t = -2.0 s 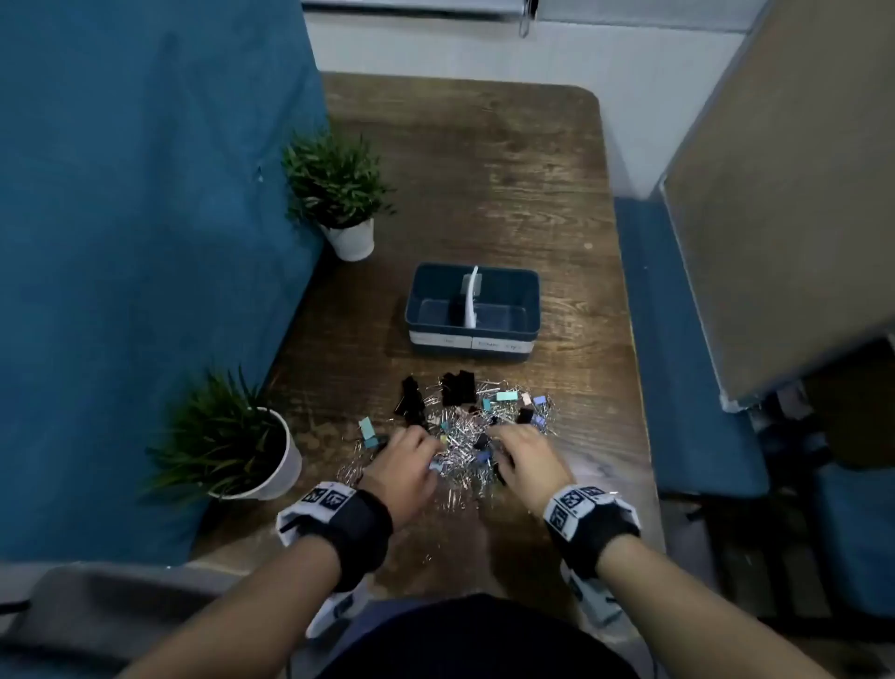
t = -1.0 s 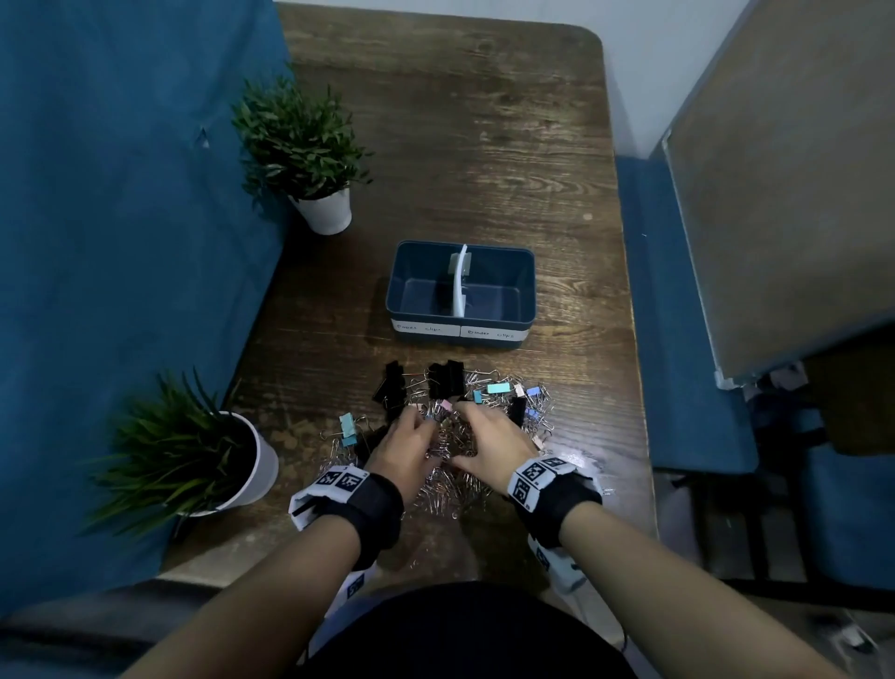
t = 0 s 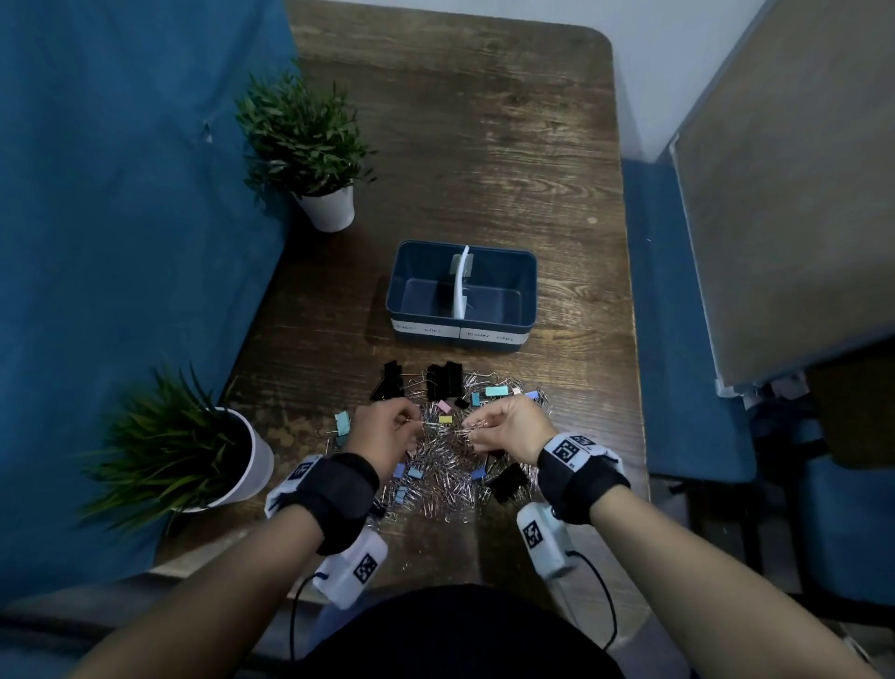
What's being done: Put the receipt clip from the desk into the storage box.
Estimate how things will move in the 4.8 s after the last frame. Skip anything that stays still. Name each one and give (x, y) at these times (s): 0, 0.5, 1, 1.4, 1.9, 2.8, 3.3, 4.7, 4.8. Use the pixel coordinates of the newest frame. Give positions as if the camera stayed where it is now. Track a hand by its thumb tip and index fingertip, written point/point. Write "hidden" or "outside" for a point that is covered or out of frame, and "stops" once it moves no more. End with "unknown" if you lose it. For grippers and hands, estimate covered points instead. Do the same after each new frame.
bunch of silver paper clips: (447, 426) (435, 325) hidden hidden hidden hidden hidden hidden hidden
bunch of silver paper clips: hidden hidden hidden hidden hidden hidden (447, 427) (431, 275) (427, 277)
left hand: (417, 423)/(421, 420) (406, 319)/(411, 316) (413, 289)/(413, 284) (427, 444)/(424, 427) (427, 487)/(424, 442) (427, 457)/(435, 445) (434, 427)/(434, 421) (411, 269)/(408, 272) (417, 273)/(410, 274)
right hand: (468, 437)/(462, 428) (462, 330)/(456, 318) (439, 300)/(425, 280) (454, 470)/(445, 428) (457, 488)/(448, 422) (464, 452)/(449, 445) (456, 435)/(455, 419) (448, 281)/(449, 272) (435, 283)/(438, 273)

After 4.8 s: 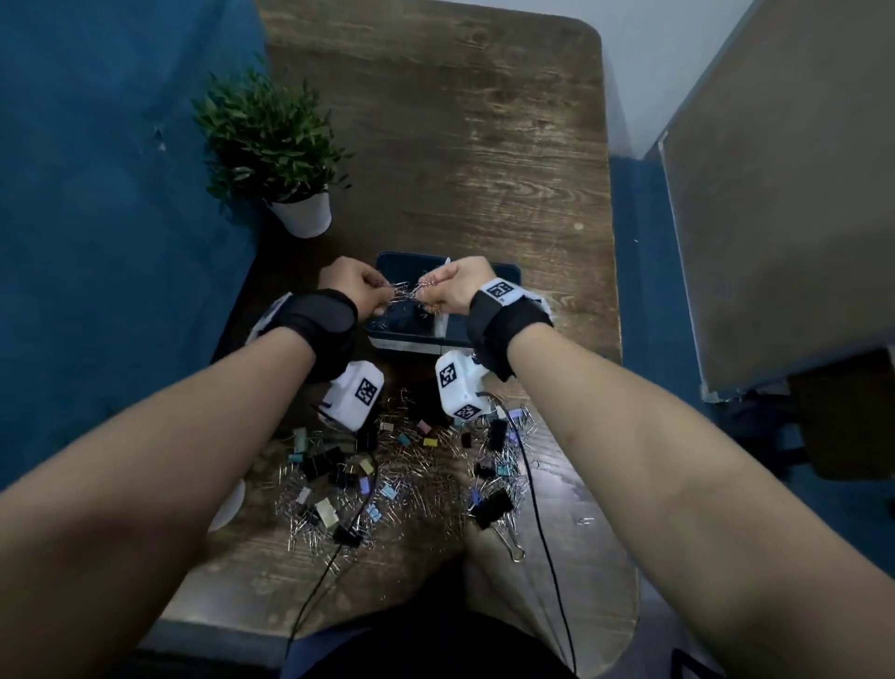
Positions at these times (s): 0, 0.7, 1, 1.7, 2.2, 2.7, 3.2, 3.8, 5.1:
bunch of silver paper clips: (406, 293) (399, 319) (399, 319) (399, 319) (399, 319) (399, 319) (399, 319) (399, 319) hidden
bunch of silver paper clips: hidden hidden hidden hidden hidden hidden (458, 458) (477, 459) (417, 294)
left hand: (394, 290)/(388, 290) (397, 507)/(397, 483) (389, 520)/(399, 472) (385, 497)/(395, 450) (400, 487)/(410, 449) (395, 484)/(402, 467) (442, 553)/(447, 460) (449, 493)/(458, 457) (386, 295)/(390, 287)
right hand: (414, 300)/(417, 290) (458, 523)/(439, 477) (446, 524)/(417, 472) (423, 512)/(409, 456) (424, 504)/(415, 446) (427, 491)/(414, 467) (456, 469)/(456, 451) (472, 474)/(477, 452) (417, 294)/(422, 277)

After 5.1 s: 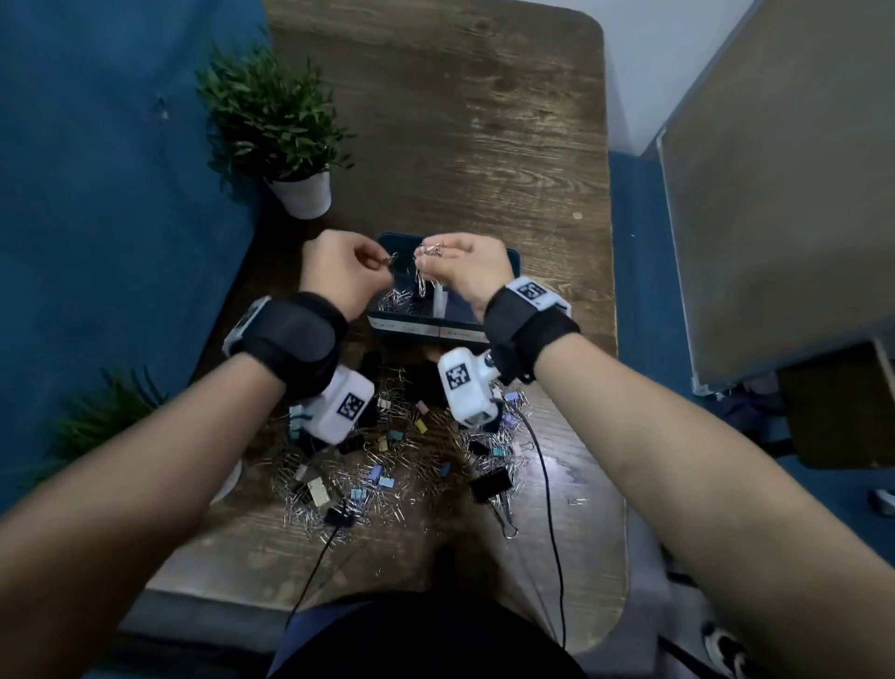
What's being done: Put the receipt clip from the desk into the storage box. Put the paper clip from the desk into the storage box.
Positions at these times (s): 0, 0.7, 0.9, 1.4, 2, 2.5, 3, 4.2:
bunch of silver paper clips: (418, 272) (400, 299) hidden hidden hidden hidden hidden hidden
left hand: (387, 271)/(391, 263) (405, 355)/(417, 344) (455, 448)/(456, 428) (448, 454)/(455, 417) (427, 421)/(431, 388) (421, 416)/(442, 399) (447, 453)/(460, 430) (420, 480)/(429, 443)
right hand: (418, 272)/(423, 254) (486, 373)/(478, 357) (491, 440)/(488, 404) (462, 440)/(457, 403) (495, 410)/(499, 371) (524, 416)/(510, 401) (481, 427)/(465, 422) (467, 451)/(445, 430)

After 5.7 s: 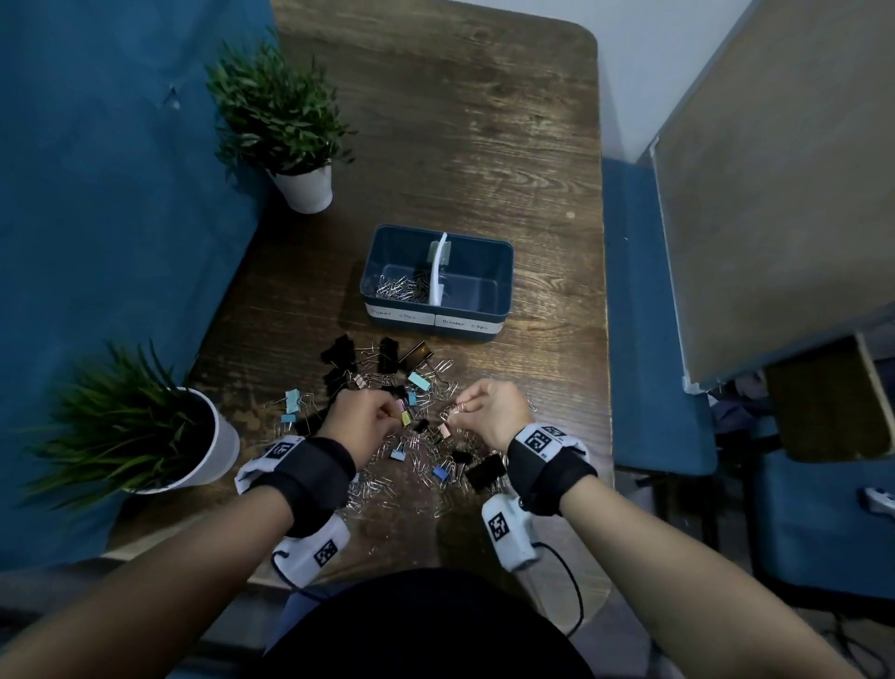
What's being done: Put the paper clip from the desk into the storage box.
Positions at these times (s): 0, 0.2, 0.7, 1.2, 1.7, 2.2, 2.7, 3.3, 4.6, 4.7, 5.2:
large black binder clip: (485, 472) (485, 472) (485, 472) (485, 472) (470, 476) (451, 395) stops
bunch of silver paper clips: (447, 412) (439, 362) (394, 277) hidden hidden hidden hidden hidden hidden hidden hidden
left hand: (397, 420)/(399, 420) (391, 360)/(393, 356) (391, 269)/(385, 271) (402, 459)/(405, 441) (410, 500)/(423, 473) (404, 498)/(411, 468) (412, 518)/(428, 463) (369, 552)/(385, 491) (379, 481)/(385, 456) (398, 508)/(401, 466) (402, 479)/(416, 459)
right hand: (446, 419)/(456, 405) (443, 363)/(454, 354) (399, 260)/(407, 252) (492, 453)/(484, 425) (492, 465)/(463, 454) (471, 399)/(470, 378) (484, 506)/(489, 456) (476, 553)/(481, 497) (405, 495)/(418, 440) (413, 498)/(418, 440) (437, 487)/(420, 446)

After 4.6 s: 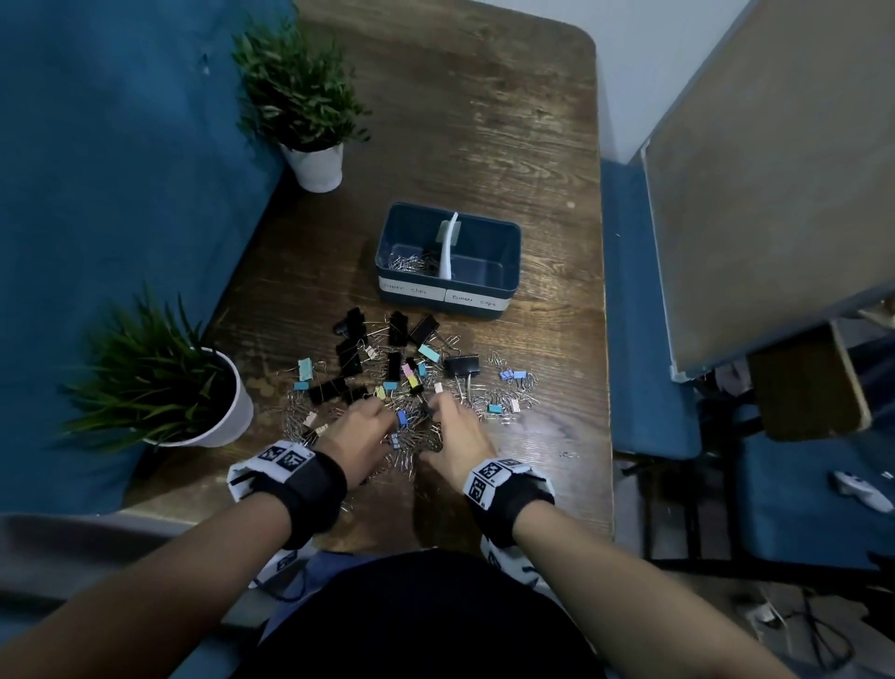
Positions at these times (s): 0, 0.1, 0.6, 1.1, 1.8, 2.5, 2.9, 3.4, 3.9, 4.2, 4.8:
bunch of silver paper clips: hidden hidden hidden hidden (428, 331) (417, 255) hidden hidden hidden hidden hidden
left hand: (392, 445)/(397, 422) (410, 470)/(412, 431) (414, 443)/(426, 426) (410, 437)/(418, 430) (409, 334)/(409, 328) (408, 257)/(411, 251) (385, 417)/(397, 410) (357, 465)/(361, 458) (357, 484)/(350, 468) (358, 483)/(336, 453) (356, 467)/(361, 445)
right hand: (416, 459)/(429, 407) (423, 462)/(429, 407) (446, 451)/(431, 413) (451, 433)/(432, 411) (442, 339)/(453, 325) (420, 261)/(428, 247) (453, 517)/(446, 510) (435, 475)/(434, 466) (430, 471)/(440, 424) (412, 477)/(417, 424) (426, 450)/(399, 431)

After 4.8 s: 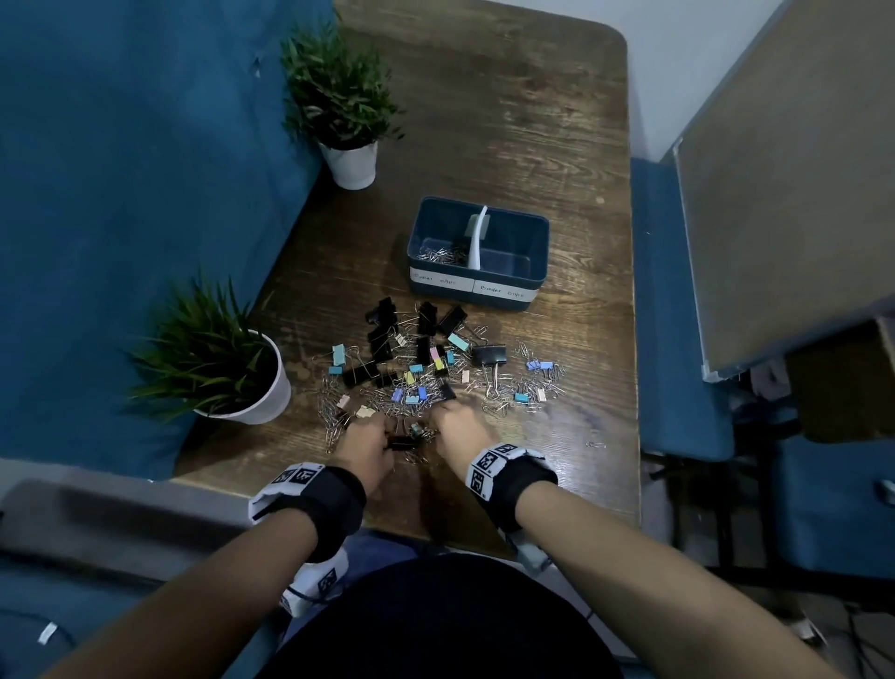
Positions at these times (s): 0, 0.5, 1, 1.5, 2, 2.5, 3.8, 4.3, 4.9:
bunch of silver paper clips: hidden (471, 421) (465, 259) (444, 249) hidden hidden hidden hidden hidden
left hand: (386, 449)/(391, 428) (368, 435)/(372, 433) (434, 283)/(435, 272) (424, 249)/(430, 241) (476, 384)/(491, 387) (456, 396)/(473, 390) (478, 434)/(485, 407) (457, 427)/(473, 400) (448, 426)/(464, 394)
right hand: (453, 435)/(427, 416) (478, 434)/(471, 426) (469, 273)/(470, 266) (472, 258)/(466, 245) (550, 394)/(539, 381) (539, 404)/(539, 400) (496, 419)/(490, 401) (531, 383)/(508, 345) (553, 405)/(550, 373)

